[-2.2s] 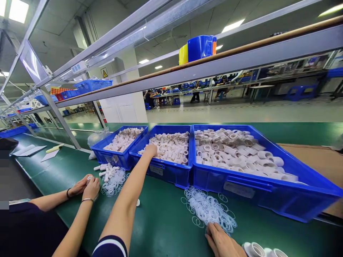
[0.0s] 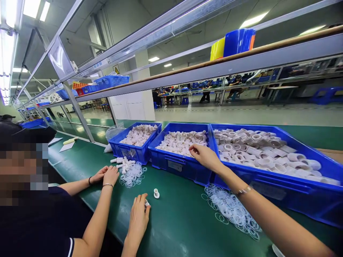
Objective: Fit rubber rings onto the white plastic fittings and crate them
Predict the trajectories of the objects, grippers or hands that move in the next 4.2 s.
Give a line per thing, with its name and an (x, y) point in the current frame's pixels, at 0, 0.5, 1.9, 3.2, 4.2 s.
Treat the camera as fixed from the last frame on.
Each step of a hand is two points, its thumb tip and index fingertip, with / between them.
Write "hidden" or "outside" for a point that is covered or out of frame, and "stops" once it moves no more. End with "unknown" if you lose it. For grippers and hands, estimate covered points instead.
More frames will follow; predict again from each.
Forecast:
white plastic fitting: hidden (188, 147) (173, 239) (164, 214) (162, 216)
left hand: (146, 191)/(141, 183) (165, 228)/(167, 223) (180, 237)/(180, 232) (167, 211)/(165, 208) (193, 233)/(197, 232)
right hand: (192, 151)/(190, 152) (186, 152)/(186, 152) (175, 230)/(181, 241) (182, 148)/(183, 147) (210, 198)/(210, 202)

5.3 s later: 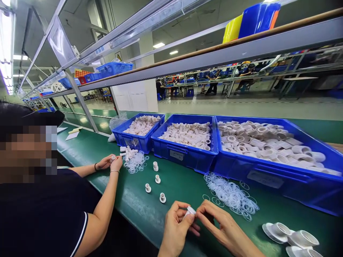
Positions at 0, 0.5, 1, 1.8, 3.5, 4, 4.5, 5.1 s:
white plastic fitting: (190, 213) (189, 222) (137, 196) (137, 191) stops
white plastic fitting: hidden hidden hidden hidden hidden hidden (208, 218) (220, 214)
white plastic fitting: hidden hidden hidden hidden hidden hidden (192, 227) (199, 212)
left hand: (193, 213)/(191, 209) (184, 212)/(187, 218) (139, 195)/(141, 194) (142, 175)/(139, 169) (146, 177)/(152, 176) unknown
right hand: (196, 213)/(199, 222) (194, 216)/(192, 223) (191, 185)/(193, 190) (190, 141)/(191, 138) unknown

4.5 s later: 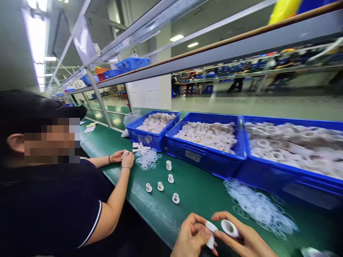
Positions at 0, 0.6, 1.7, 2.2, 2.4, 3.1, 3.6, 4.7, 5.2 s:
white plastic fitting: (229, 228) (247, 227) (190, 184) stops
white plastic fitting: (211, 234) (220, 220) (206, 218) (207, 221) (208, 222) (201, 218) (205, 224) hidden (155, 173)
left hand: (210, 231)/(207, 227) (224, 220)/(213, 214) (158, 165)/(157, 166) (190, 192)/(192, 190) (213, 221)/(213, 216) (205, 220)/(204, 213) (199, 215)/(202, 215) (152, 155)/(150, 154) (151, 122)/(143, 116)
right hand: (213, 230)/(214, 231) (232, 221)/(225, 225) (243, 196)/(243, 198) (235, 198)/(234, 201) (230, 199)/(229, 202) (206, 216)/(212, 231) (207, 217)/(203, 222) (218, 205)/(217, 211) (217, 167)/(215, 169)

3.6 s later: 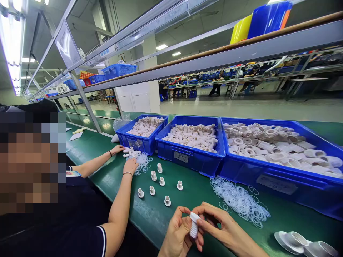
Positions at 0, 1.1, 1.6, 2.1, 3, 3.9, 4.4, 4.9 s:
white plastic fitting: (194, 224) hidden (146, 178) stops
white plastic fitting: hidden hidden hidden hidden hidden (198, 222) (215, 210) (218, 214)
left hand: (188, 215)/(191, 215) (142, 160)/(140, 159) (140, 127)/(131, 121) (173, 203)/(174, 198) (140, 157)/(139, 159) (155, 168)/(164, 169) unknown
right hand: (195, 217)/(192, 222) (204, 203)/(204, 209) (202, 167)/(200, 169) (183, 146)/(183, 143) (188, 136)/(193, 136) (191, 218)/(201, 228) (220, 205)/(213, 209) (218, 206)/(221, 217)

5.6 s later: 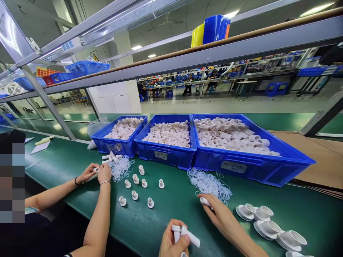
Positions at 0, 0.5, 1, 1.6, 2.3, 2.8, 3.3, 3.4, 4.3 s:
white plastic fitting: (190, 236) (181, 230) (176, 231) (175, 228) (172, 231) (168, 229) (135, 216) (135, 215) (133, 213)
white plastic fitting: (176, 233) (168, 227) (164, 230) (165, 233) (160, 229) (155, 238) (161, 236) (161, 236) (170, 234)
white plastic fitting: (205, 202) (196, 199) (190, 208) (183, 215) (185, 220) (183, 215) (193, 207) (198, 206) (203, 207)
white plastic fitting: (184, 255) (178, 251) (172, 248) (175, 256) (169, 256) outside outside outside outside
translucent rubber ring: hidden (191, 196) (179, 211) hidden hidden hidden hidden hidden hidden
left hand: (186, 234)/(185, 230) (174, 222)/(178, 221) (169, 223)/(176, 223) (178, 230)/(176, 224) (168, 220)/(170, 224) (162, 227)/(170, 236) (131, 222)/(138, 213) (129, 214)/(135, 206) (172, 228)/(173, 219)
right hand: (201, 204)/(197, 199) (192, 201)/(194, 203) (179, 208)/(190, 215) (173, 216)/(184, 226) (173, 224)/(175, 228) (172, 218)/(177, 226) (181, 207)/(184, 212) (186, 206)/(189, 209) (193, 207)/(194, 210)

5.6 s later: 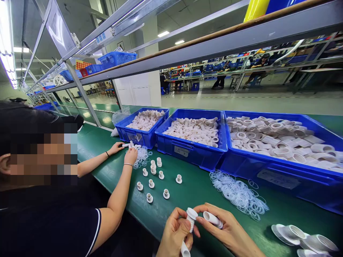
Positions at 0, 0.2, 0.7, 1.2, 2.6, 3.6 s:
white plastic fitting: (191, 219) (198, 225) (180, 190) (168, 168) stops
white plastic fitting: (213, 219) (218, 221) (240, 211) (227, 193) (178, 161) (223, 183)
white plastic fitting: (185, 251) (184, 249) hidden hidden hidden (192, 224)
left hand: (189, 219)/(189, 221) (190, 222)/(194, 228) (171, 167)/(173, 165) (172, 177)/(177, 180) (125, 143)/(130, 147) (194, 220)/(194, 215)
right hand: (195, 216)/(194, 219) (201, 216)/(201, 224) (227, 203)/(225, 209) (220, 191)/(217, 189) (174, 165)/(174, 163) (214, 178)/(213, 180)

